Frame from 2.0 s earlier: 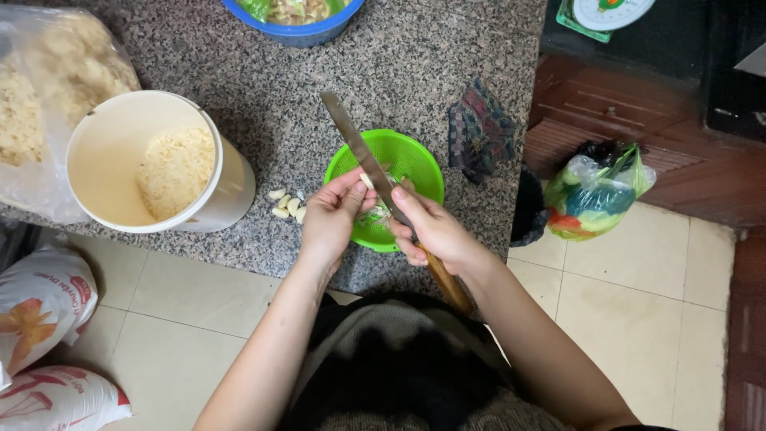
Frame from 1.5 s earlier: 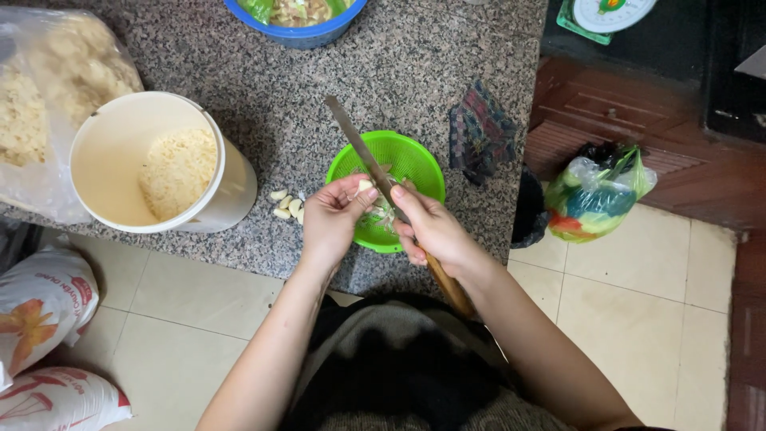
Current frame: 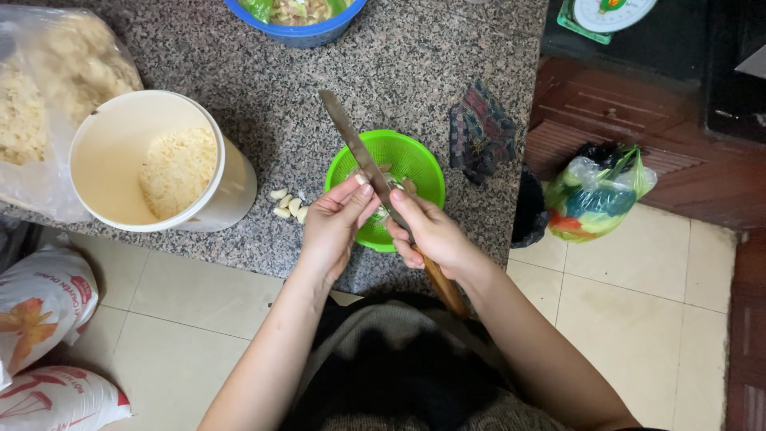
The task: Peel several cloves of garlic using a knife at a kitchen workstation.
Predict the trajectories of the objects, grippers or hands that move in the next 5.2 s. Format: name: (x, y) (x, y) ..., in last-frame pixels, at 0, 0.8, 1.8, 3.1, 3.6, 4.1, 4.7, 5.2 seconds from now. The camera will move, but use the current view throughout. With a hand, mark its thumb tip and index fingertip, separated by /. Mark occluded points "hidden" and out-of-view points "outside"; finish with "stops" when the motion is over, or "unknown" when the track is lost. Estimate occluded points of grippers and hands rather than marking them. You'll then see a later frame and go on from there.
long knife with wooden handle: (390, 202) (389, 204) (388, 204) (418, 194) (396, 199) (403, 201) (413, 208) (430, 214)
garlic clove: (361, 180) (363, 185) (363, 180) (355, 180) (365, 186) (350, 185) (343, 191) (316, 188)
left hand: (364, 190)/(372, 174) (366, 196)/(366, 177) (364, 193)/(370, 176) (353, 189)/(354, 173) (367, 194)/(362, 180) (337, 181)/(360, 180) (335, 185)/(344, 195) (308, 197)/(300, 190)
right hand: (398, 194)/(386, 214) (400, 200)/(383, 212) (389, 201)/(374, 175) (424, 172)/(412, 198) (400, 185)/(392, 205) (410, 185)/(406, 222) (408, 182)/(402, 206) (426, 185)/(419, 208)

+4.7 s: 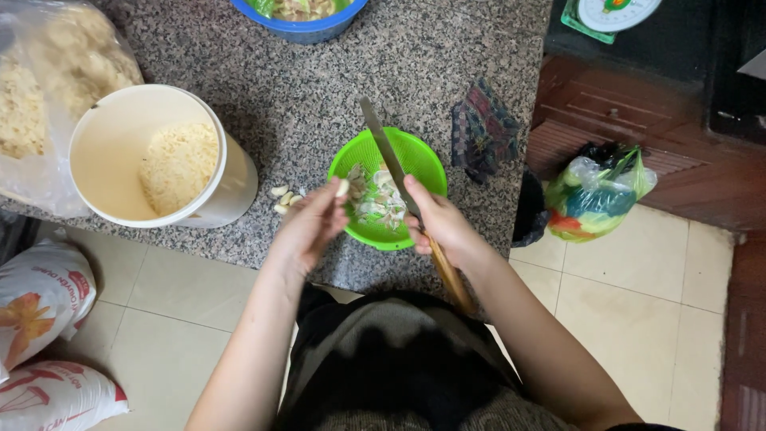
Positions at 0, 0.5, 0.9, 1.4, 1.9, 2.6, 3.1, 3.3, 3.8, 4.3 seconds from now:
long knife with wooden handle: (413, 206) (430, 212) (440, 208) (447, 189) (408, 190) (401, 191) (420, 191) (396, 199) (395, 196) (405, 200)
garlic clove: (342, 188) (316, 185) (296, 183) stops
garlic clove: hidden hidden hidden (385, 175) (373, 169) (375, 171) (354, 167) (361, 174) (371, 175) (360, 171)
left hand: (334, 182)/(343, 193) (307, 194)/(300, 187) (382, 164)/(386, 159) (380, 172)/(376, 162) (361, 171)/(373, 164) (363, 178)/(376, 161) (349, 173)/(352, 157) (359, 180)/(359, 156) (370, 184)/(371, 173) (358, 179)/(354, 163)
right hand: (408, 180)/(402, 203) (426, 183)/(418, 206) (441, 177)/(429, 204) (450, 175)/(433, 196) (421, 179)/(417, 224) (413, 179)/(403, 214) (427, 170)/(409, 193) (405, 188)/(391, 183) (397, 190)/(378, 175) (414, 179)/(415, 222)

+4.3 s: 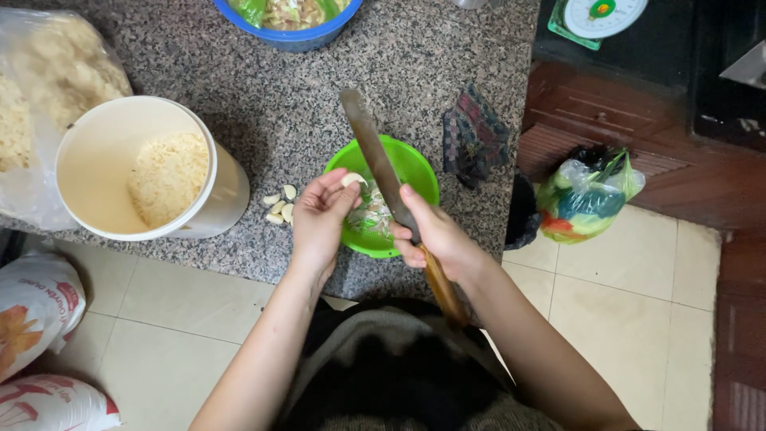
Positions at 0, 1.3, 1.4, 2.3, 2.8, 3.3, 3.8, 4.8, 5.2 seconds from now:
long knife with wooden handle: (399, 207) (385, 209) (381, 210) (394, 207) (385, 210) (390, 209) (395, 210) (384, 207) (382, 208)
right hand: (408, 186)/(409, 229) (391, 199)/(376, 179) (386, 202)/(370, 183) (398, 189)/(390, 213) (385, 199)/(365, 195) (393, 192)/(396, 225) (396, 193)/(386, 199) (390, 191)/(387, 221) (388, 191)/(385, 223)

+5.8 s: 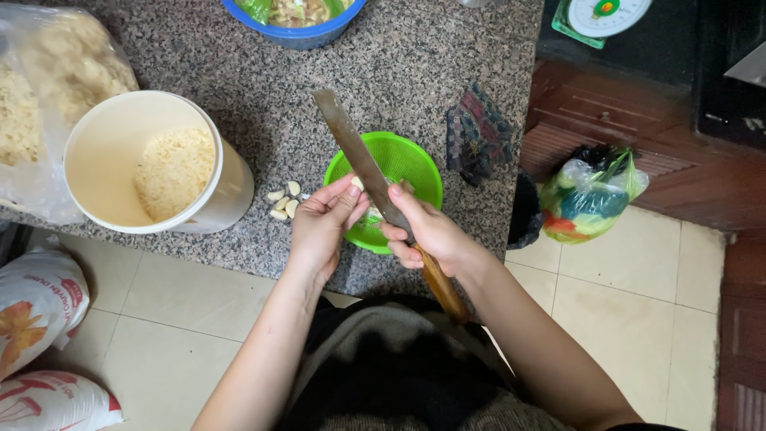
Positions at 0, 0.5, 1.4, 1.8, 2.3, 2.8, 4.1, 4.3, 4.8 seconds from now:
long knife with wooden handle: (389, 206) (392, 206) (391, 215) (385, 217) (385, 217) (394, 202) (426, 217) (434, 219) (445, 218)
garlic clove: (358, 183) (355, 183) (351, 179) (353, 185) (351, 185) (358, 188) (321, 165) (315, 162) (315, 162)
left hand: (352, 192)/(358, 176) (350, 192)/(356, 179) (338, 183)/(352, 180) (339, 183)/(352, 186) (340, 182)/(351, 185) (349, 183)/(356, 180) (306, 195)/(299, 188) (344, 182)/(345, 178) (398, 189)/(405, 187)
right hand: (393, 185)/(390, 216) (395, 183)/(389, 209) (392, 202)/(378, 176) (378, 211)/(360, 182) (380, 209)/(360, 186) (394, 186)/(377, 187) (418, 195)/(405, 200) (429, 190)/(419, 206) (443, 189)/(435, 207)

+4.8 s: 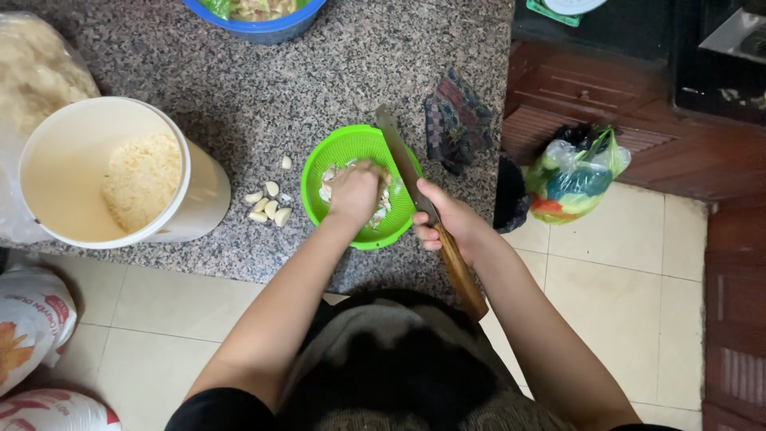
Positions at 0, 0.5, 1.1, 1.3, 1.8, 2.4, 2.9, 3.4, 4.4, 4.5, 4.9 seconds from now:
long knife with wooden handle: (426, 212) (428, 209) (393, 200) (390, 198) (399, 199) (386, 198) (393, 197) (381, 194) (386, 195) (383, 195) (377, 196)
garlic clove: hidden (383, 171) (363, 171) (360, 169) (351, 168) (354, 172) (351, 170) (347, 170) (340, 169) (346, 172) (347, 173)
left hand: (379, 184)/(386, 181) (387, 178)/(380, 172) (366, 180)/(359, 168) (363, 181)/(355, 170) (356, 179)/(348, 168) (357, 183)/(347, 174) (353, 182)/(348, 171) (349, 182)/(347, 167) (338, 178)/(344, 165) (344, 180)/(349, 164) (340, 185)/(349, 175)
right hand: (421, 182)/(415, 201) (424, 179)/(418, 205) (398, 184)/(396, 213) (396, 182)/(401, 221) (397, 176)/(395, 202) (392, 178)/(398, 221) (396, 170)/(385, 202) (389, 181)/(374, 196) (396, 179)/(398, 223) (389, 178)/(390, 222) (378, 184)/(364, 198)

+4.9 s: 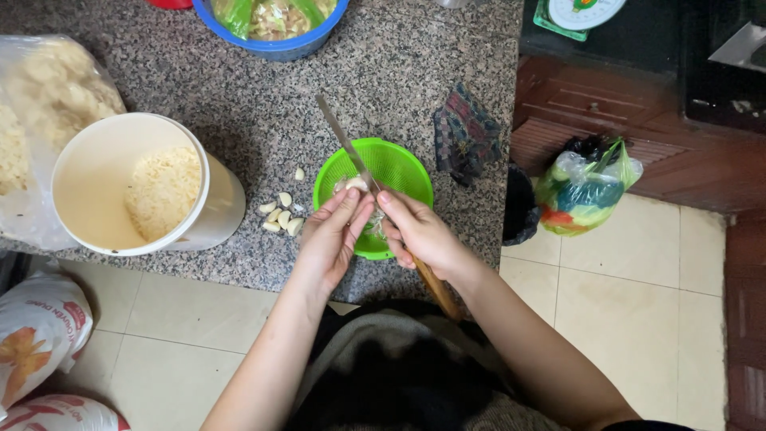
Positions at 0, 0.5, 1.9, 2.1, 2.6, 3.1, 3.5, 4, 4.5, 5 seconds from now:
long knife with wooden handle: (385, 206) (406, 201) (381, 210) (386, 210) (389, 207) (379, 210) (380, 209) (396, 205) (376, 208) (381, 203)
garlic clove: (357, 184) (333, 180) (352, 191) (353, 191) (349, 188) (348, 188) (352, 189) (337, 185) (351, 187) (351, 187)
left hand: (350, 195)/(359, 186) (324, 186)/(333, 177) (355, 201)/(350, 185) (355, 202)/(352, 185) (352, 200)/(348, 185) (347, 196)/(351, 180) (349, 199)/(353, 182) (336, 192)/(348, 180) (352, 199)/(353, 180) (353, 198)/(351, 180)
right hand: (387, 195)/(373, 208) (409, 177)/(402, 205) (390, 197)/(388, 228) (391, 193)/(392, 229) (391, 190)/(389, 221) (382, 197)/(372, 208) (381, 196)/(362, 209) (400, 184)/(399, 216) (379, 203)/(358, 189) (380, 188)/(373, 211)

